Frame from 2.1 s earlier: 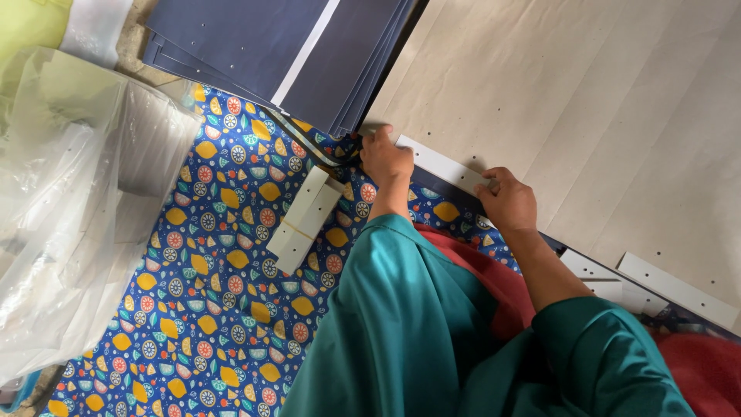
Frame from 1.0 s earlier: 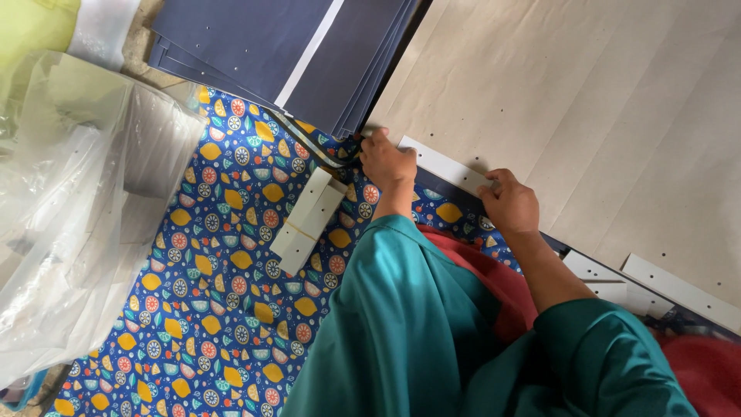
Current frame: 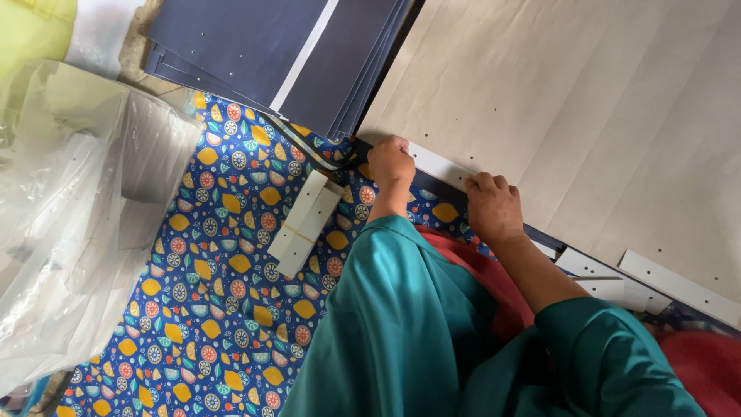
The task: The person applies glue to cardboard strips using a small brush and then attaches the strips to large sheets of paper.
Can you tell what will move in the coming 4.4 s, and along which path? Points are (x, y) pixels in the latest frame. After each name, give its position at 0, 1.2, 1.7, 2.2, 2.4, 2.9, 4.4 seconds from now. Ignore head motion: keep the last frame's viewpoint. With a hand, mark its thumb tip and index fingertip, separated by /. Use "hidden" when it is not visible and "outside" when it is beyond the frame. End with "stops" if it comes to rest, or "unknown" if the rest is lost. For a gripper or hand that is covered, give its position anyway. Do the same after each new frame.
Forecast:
white cardboard strip with holes: (440, 167) (443, 164) (446, 166) (444, 167) (445, 167) (439, 160) (473, 20)
large navy POLO paper sheet with beige back: (577, 124) (577, 124) (577, 124) (577, 124) (577, 124) (594, 112) (679, 105)
left hand: (402, 151)/(405, 149) (436, 179)/(427, 152) (428, 183)/(431, 150) (431, 190)/(460, 162) (434, 183)/(456, 162) (451, 197)/(452, 157) (555, 300)/(593, 241)
right hand: (472, 196)/(466, 181) (465, 200)/(463, 195) (474, 200)/(469, 177) (464, 222)/(467, 187) (484, 204)/(482, 183) outside (720, 348)/(725, 358)

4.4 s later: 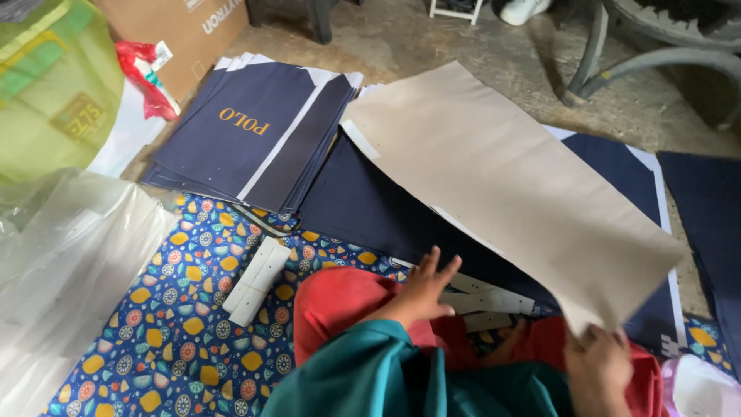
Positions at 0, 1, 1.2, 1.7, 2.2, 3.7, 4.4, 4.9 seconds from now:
white cardboard strip with holes: (361, 140) (410, 99) stops
large navy POLO paper sheet with beige back: (509, 191) (512, 193) (513, 190) (506, 174) (501, 186) (496, 191) (488, 195) (488, 192)
left hand: (449, 311)/(456, 257) (425, 277)/(430, 277) (421, 258)/(415, 258) (406, 232)/(383, 206) (440, 255)/(451, 231) (438, 259)/(429, 236) (434, 254)/(428, 235) (442, 256)/(431, 233)
right hand: (568, 331)/(577, 341) (465, 315)/(460, 303) (478, 310)/(480, 290) (499, 274)/(503, 238) (494, 263)/(497, 238) (474, 265)/(475, 245) (500, 257)/(510, 241) (592, 279)/(603, 267)

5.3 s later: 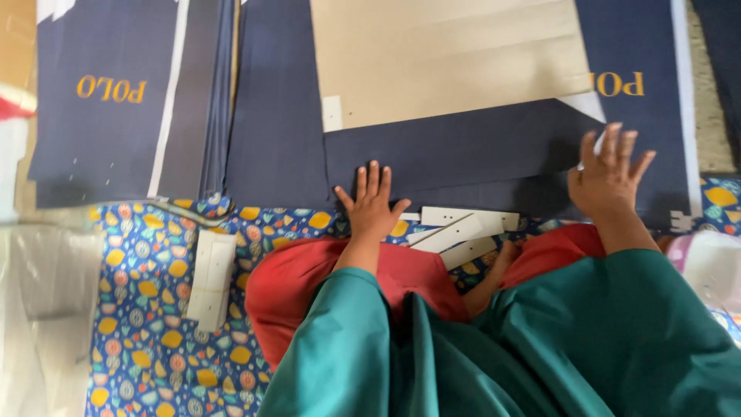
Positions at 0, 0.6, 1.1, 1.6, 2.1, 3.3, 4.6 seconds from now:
white cardboard strip with holes: hidden hidden hidden hidden hidden (298, 29) (429, 109)
large navy POLO paper sheet with beige back: (457, 83) (451, 84) (444, 82) (449, 78) (450, 72) (437, 90) (542, 44)
left hand: (407, 199)/(387, 168) (402, 216)/(386, 168) (404, 212)/(385, 166) (409, 198)/(401, 171) (391, 193)/(375, 167) (410, 223)/(393, 220) (349, 177)/(353, 174)
right hand: (578, 171)/(590, 134) (403, 226)/(407, 186) (405, 220)/(404, 188) (409, 214)/(411, 185) (416, 216)/(415, 184) (477, 197)/(471, 189) (417, 147)/(415, 131)

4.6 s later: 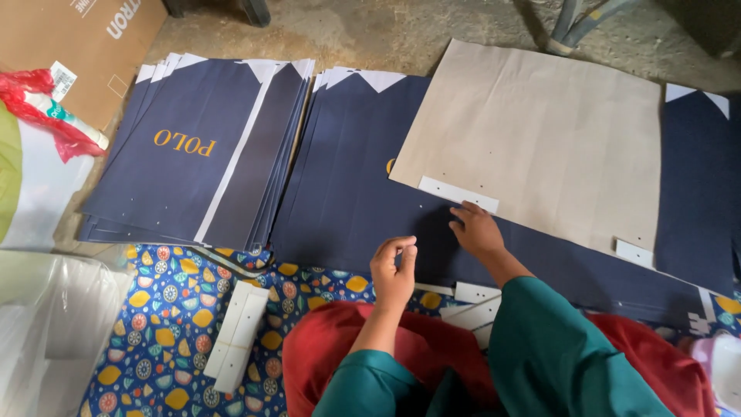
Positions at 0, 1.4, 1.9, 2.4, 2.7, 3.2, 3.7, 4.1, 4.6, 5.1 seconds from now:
white cardboard strip with holes: (459, 195) (469, 192) (503, 211) (548, 238) (587, 260) hidden hidden hidden hidden hidden
large navy POLO paper sheet with beige back: (567, 156) (547, 143) (497, 224) (464, 213) (451, 217) (507, 206) (480, 190) (479, 185) (473, 185) (497, 173)
left hand: (411, 244)/(414, 242) (377, 220)/(387, 219) (356, 226)/(366, 231) (352, 281)/(350, 272) (410, 316)/(370, 305) (462, 303)/(494, 274) (451, 262)/(461, 243) (441, 252)/(423, 220) (355, 236)/(338, 229) (390, 222)/(345, 203)
right hand: (453, 226)/(451, 211) (397, 196)/(412, 177) (462, 358)/(456, 355) (525, 320)/(532, 316) (596, 280)/(597, 280) (681, 247)/(683, 241) (508, 293)/(510, 244) (513, 276)/(523, 235) (609, 240)/(609, 240) (620, 227)/(634, 221)

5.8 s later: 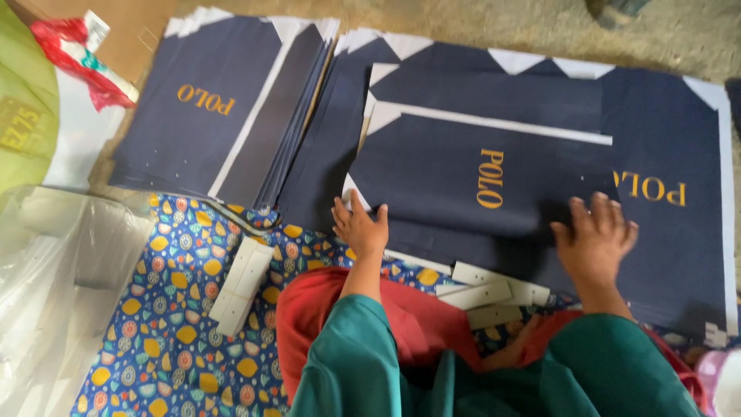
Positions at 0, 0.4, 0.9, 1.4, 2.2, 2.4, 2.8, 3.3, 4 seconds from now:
left hand: (383, 206)/(351, 190) (385, 211)/(352, 197) (424, 232)/(425, 198) (426, 236)/(424, 202) (423, 229)/(423, 203) (423, 230)/(424, 204) (415, 229)/(425, 207) (440, 236)/(431, 206) (415, 218)/(407, 197)
right hand: (556, 229)/(575, 203) (498, 246)/(508, 207) (505, 239)/(511, 205) (506, 239)/(510, 207) (502, 238)/(506, 214) (503, 238)/(505, 217) (510, 239)/(506, 222) (510, 242)/(514, 219) (507, 245)/(513, 221)

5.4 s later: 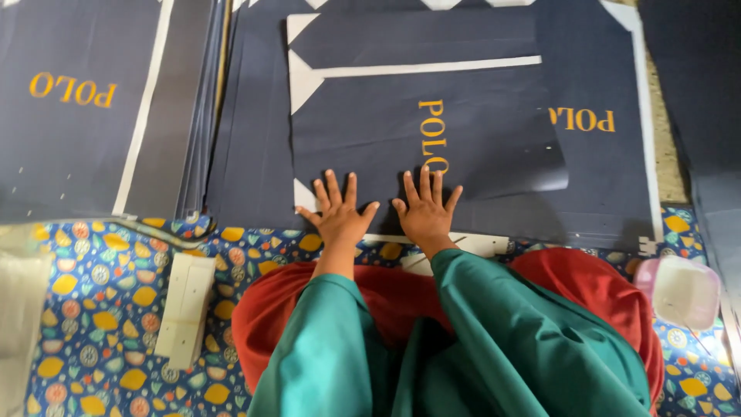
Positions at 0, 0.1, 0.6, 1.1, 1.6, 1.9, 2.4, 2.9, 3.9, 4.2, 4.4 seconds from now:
large navy POLO paper sheet with beige back: (423, 110) (423, 113) (418, 121) (418, 112) (425, 113) (423, 116) (425, 130) (412, 134) (358, 163) (332, 142) (290, 110)
left hand: (372, 204)/(349, 178) (372, 205)/(348, 179) (372, 202)/(351, 177) (370, 204)/(348, 177) (367, 202)/(349, 178) (368, 203)/(316, 180) (343, 194)/(310, 190) (359, 201)/(337, 199) (321, 204)/(311, 184) (275, 216)/(278, 183) (184, 268)/(198, 212)
right hand: (396, 200)/(408, 175) (413, 198)/(425, 174) (533, 192)/(558, 178) (436, 222)/(463, 186) (417, 222)/(437, 187) (511, 195)/(545, 180) (520, 210)/(534, 195) (511, 218)/(515, 216) unknown

